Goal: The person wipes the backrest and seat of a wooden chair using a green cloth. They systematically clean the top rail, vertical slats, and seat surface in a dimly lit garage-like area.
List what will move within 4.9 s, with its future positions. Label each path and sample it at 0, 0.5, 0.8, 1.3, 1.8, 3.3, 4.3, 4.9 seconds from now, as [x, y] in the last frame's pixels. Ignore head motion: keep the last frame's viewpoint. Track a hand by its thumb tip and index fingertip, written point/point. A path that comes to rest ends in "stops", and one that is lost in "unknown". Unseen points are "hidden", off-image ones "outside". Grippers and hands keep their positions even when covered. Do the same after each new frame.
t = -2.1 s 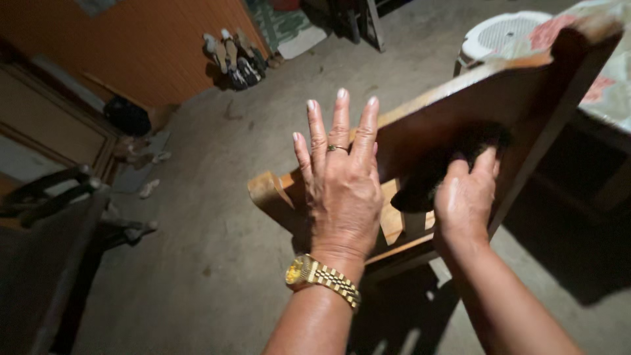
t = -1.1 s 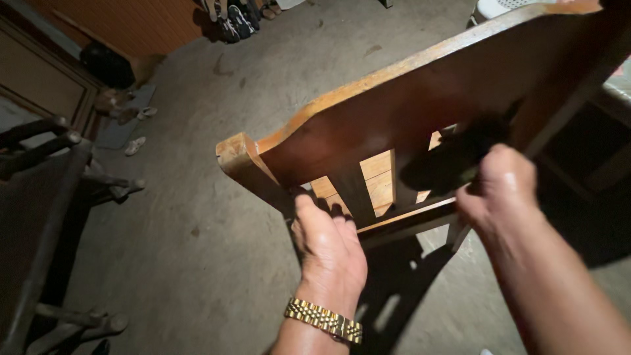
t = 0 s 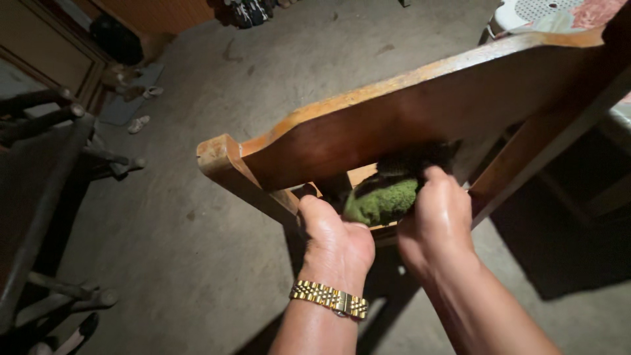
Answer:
green cloth: [392, 192] [385, 188] [391, 195] [384, 193] [367, 178] [467, 151] [468, 123] [520, 59]
left hand: [303, 179]/[328, 172] [305, 181]/[329, 173] [306, 180]/[332, 172] [306, 181]/[334, 176] [329, 166]/[348, 176] [413, 167]/[405, 168] [418, 155]/[394, 135] [394, 152]/[381, 122]
right hand: [428, 171]/[415, 165] [414, 182]/[401, 165] [412, 169]/[394, 165] [396, 204]/[383, 175] [367, 186]/[353, 183] [475, 158]/[472, 159] [494, 96]/[503, 83] [499, 91]/[574, 20]

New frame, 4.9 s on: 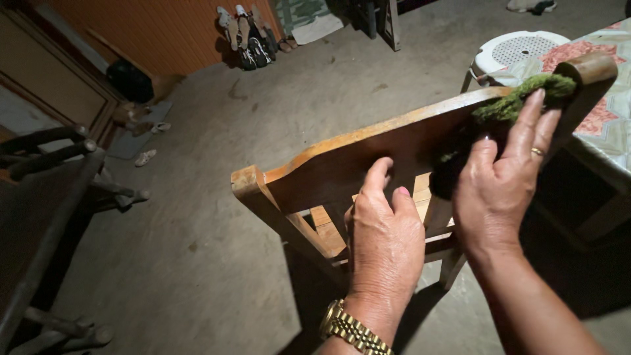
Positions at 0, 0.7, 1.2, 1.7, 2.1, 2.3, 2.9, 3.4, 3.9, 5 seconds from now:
green cloth: [501, 113] [465, 112] [482, 104] [467, 119] [476, 114] [488, 120] [481, 137] [447, 128] [474, 119] [420, 118]
left hand: [401, 189]/[387, 162] [396, 149]/[384, 113] [409, 149]/[370, 123] [394, 151]/[386, 128] [388, 138]/[378, 163] [385, 140]/[379, 164] [383, 138]/[376, 160] [378, 134]/[368, 160] [374, 132]/[369, 146] [349, 138]/[340, 130]
right hand: [486, 138]/[541, 86] [450, 161]/[445, 100] [479, 152]/[465, 97] [428, 169]/[417, 123] [482, 133]/[495, 134] [438, 144]/[442, 129] [495, 112]/[501, 113] [421, 133]/[434, 124] [424, 116]/[446, 103] [399, 142]/[409, 116]

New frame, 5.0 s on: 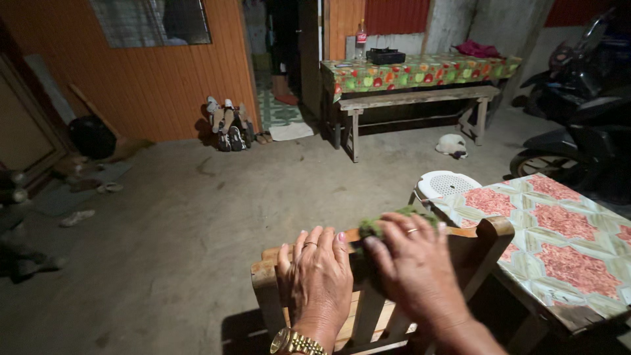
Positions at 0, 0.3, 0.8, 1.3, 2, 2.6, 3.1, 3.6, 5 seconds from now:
green cloth: [389, 229] [424, 225] [421, 238] [383, 239] [380, 233] [441, 225] [371, 239] [410, 236] [503, 250]
left hand: [340, 235]/[330, 227] [351, 233]/[333, 219] [348, 243]/[337, 228] [334, 242]/[330, 226] [299, 257]/[304, 240] [308, 245]/[309, 238] [307, 252]/[308, 234] [357, 251]/[340, 241] [468, 234]/[453, 248]
right hand: [374, 244]/[382, 226] [425, 218]/[436, 209] [416, 239]/[418, 223] [353, 259]/[363, 242] [346, 250]/[360, 236] [430, 223]/[439, 214] [354, 266]/[356, 242] [387, 257]/[388, 234] [518, 226]/[500, 221]

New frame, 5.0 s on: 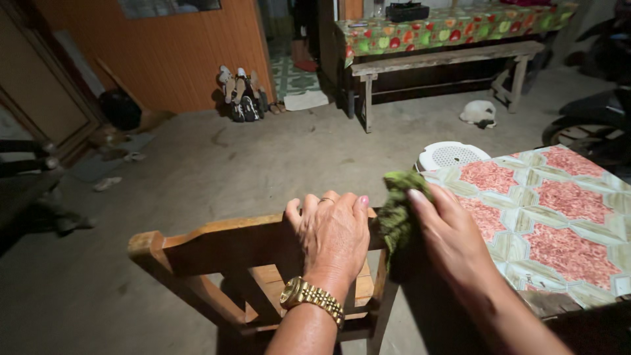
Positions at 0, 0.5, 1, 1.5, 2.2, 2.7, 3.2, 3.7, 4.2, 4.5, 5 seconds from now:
green cloth: [399, 215] [409, 243] [394, 265] [396, 226] [395, 255] [403, 223] [411, 227] [400, 253] [409, 220] [391, 259] [405, 221]
left hand: [364, 198]/[356, 212] [389, 197]/[360, 211] [393, 193]/[369, 202] [375, 182]/[360, 199] [376, 163]/[361, 187] [376, 158]/[349, 164] [379, 156]/[338, 153] [395, 158]/[370, 172] [393, 167]/[380, 188] [398, 168]/[382, 192] [418, 176]/[385, 194]
right hand: [411, 189]/[405, 185] [426, 214]/[401, 219] [407, 238]/[389, 225] [397, 216]/[377, 213] [387, 226]/[369, 231] [393, 188]/[374, 203] [403, 194]/[385, 208] [401, 229]/[386, 241] [413, 214]/[394, 204] [397, 246]/[383, 248] [413, 220]/[396, 212]

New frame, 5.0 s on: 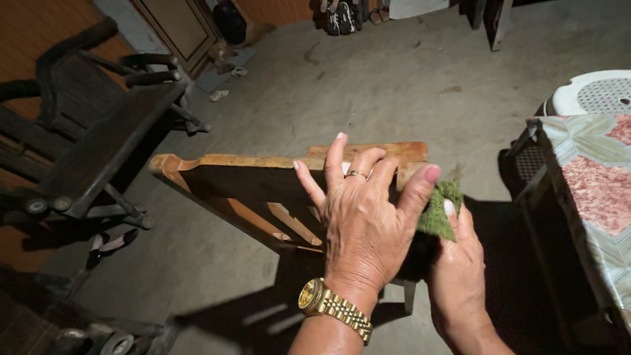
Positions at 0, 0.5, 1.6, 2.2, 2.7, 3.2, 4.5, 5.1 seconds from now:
green cloth: [437, 215] [430, 229] [444, 228] [417, 297] [437, 222] [418, 253] [426, 238] [429, 211]
left hand: [435, 173]/[398, 181] [425, 169]/[394, 177] [443, 153]/[405, 174] [443, 155]/[412, 172] [436, 158]/[405, 189] [425, 153]/[413, 175] [423, 151]/[385, 145] [407, 158]/[400, 168]
right hand: [445, 217]/[431, 199] [436, 207]/[413, 210] [437, 213]/[422, 198] [416, 258]/[404, 265] [439, 199]/[414, 196] [430, 235]/[412, 229] [432, 226]/[413, 220] [445, 203]/[422, 188]

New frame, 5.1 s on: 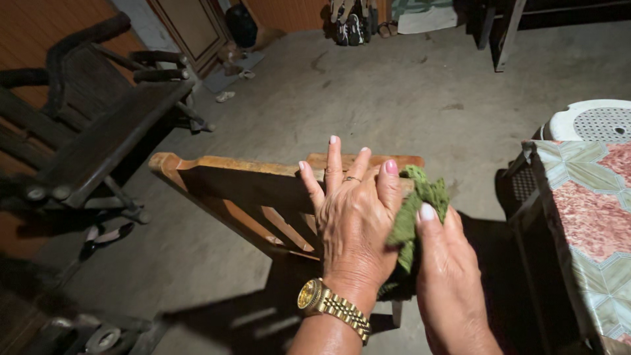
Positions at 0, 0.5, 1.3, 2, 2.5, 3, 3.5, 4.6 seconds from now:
green cloth: [414, 217] [411, 252] [433, 228] [447, 216] [455, 216] [460, 191] hidden [455, 204]
left hand: [394, 164]/[390, 174] [393, 162]/[387, 167] [391, 160]/[377, 141] [412, 147]/[376, 110] [399, 129]/[340, 126] [400, 123]/[345, 120] [394, 118]/[337, 114] [396, 121]/[336, 126]
right hand: [428, 210]/[410, 194] [420, 233]/[397, 237] [417, 181]/[393, 197] [429, 169]/[406, 183] [429, 180]/[418, 203] [432, 154]/[424, 175] [408, 202]/[404, 220] [419, 168]/[402, 182]

